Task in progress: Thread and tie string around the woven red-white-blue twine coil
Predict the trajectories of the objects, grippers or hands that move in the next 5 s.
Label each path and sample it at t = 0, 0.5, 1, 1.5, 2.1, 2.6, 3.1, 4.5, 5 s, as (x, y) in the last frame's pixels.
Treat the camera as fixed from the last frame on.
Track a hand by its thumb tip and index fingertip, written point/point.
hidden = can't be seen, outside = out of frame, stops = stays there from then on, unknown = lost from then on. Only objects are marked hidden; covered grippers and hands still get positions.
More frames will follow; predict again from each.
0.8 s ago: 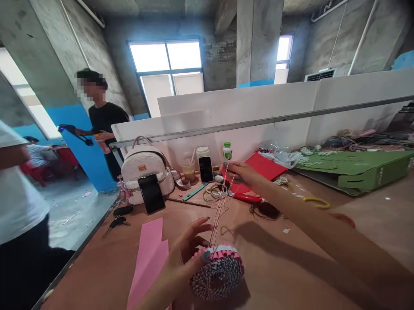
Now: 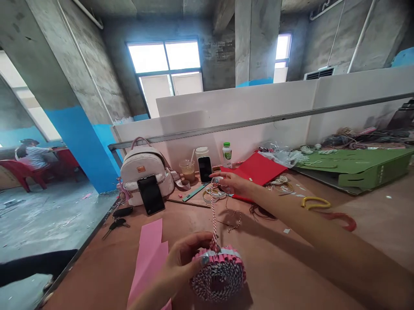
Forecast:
woven twine coil with pink trim: (219, 275) (219, 276) (218, 276) (217, 276) (217, 276) (217, 276) (217, 275) (205, 233) (206, 217)
red-and-white twisted string: (213, 211) (226, 204) (221, 214) (212, 230) (220, 206) (218, 198) (211, 192) (201, 196) (202, 188)
left hand: (207, 256)/(213, 238) (209, 260)/(213, 244) (208, 258)/(213, 241) (205, 255)/(203, 212) (202, 253)/(200, 210) (206, 256)/(208, 237) (211, 246)/(212, 245) (196, 168)/(202, 175) (198, 187)/(207, 188)
right hand: (214, 182)/(210, 176) (231, 162)/(231, 162) unknown

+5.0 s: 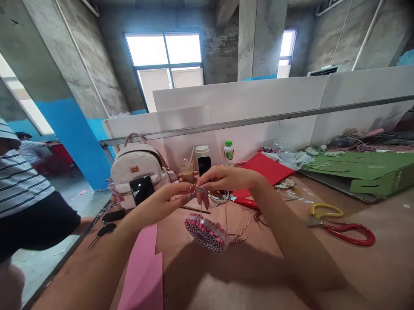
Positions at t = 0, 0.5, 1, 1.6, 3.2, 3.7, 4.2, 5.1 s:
woven twine coil with pink trim: (206, 233) (198, 218) (198, 223) (188, 243) (219, 264) stops
red-and-white twisted string: (202, 196) (218, 194) (223, 192) (224, 161) (217, 215) (217, 215) (218, 217) (212, 218)
scissors with red and yellow handles: (327, 224) (327, 224) (327, 224) (327, 224) (327, 224) (314, 229) (301, 233) (232, 232)
left hand: (197, 195)/(207, 195) (203, 210)/(207, 204) (203, 187)/(202, 183) (188, 185)/(195, 167) (207, 212)/(208, 219) (208, 220)/(208, 229) (210, 225)/(212, 229) (204, 221)/(209, 227)
right hand: (194, 190)/(200, 205) (196, 174)/(200, 186) (202, 169)/(200, 175) (224, 133)/(221, 140) unknown

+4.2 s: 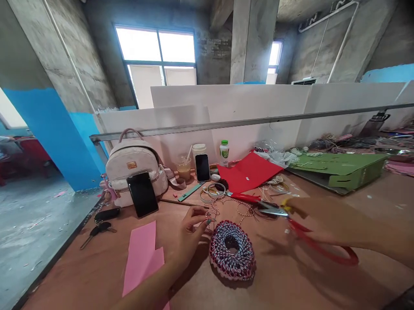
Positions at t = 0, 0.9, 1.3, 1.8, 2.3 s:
red-and-white twisted string: (219, 209) (213, 211) (213, 209) (211, 205) (210, 206)
scissors with red and yellow handles: (292, 220) (232, 223) (234, 217) (228, 212) (226, 213)
left hand: (212, 217)/(213, 221) (205, 214)/(210, 220) (202, 212)/(207, 217) (199, 209)/(204, 213) (199, 209)/(204, 212)
right hand: (288, 225)/(284, 224) (234, 229)/(237, 212) (235, 223)/(241, 212) (233, 217)/(231, 203) (229, 218)/(230, 205)

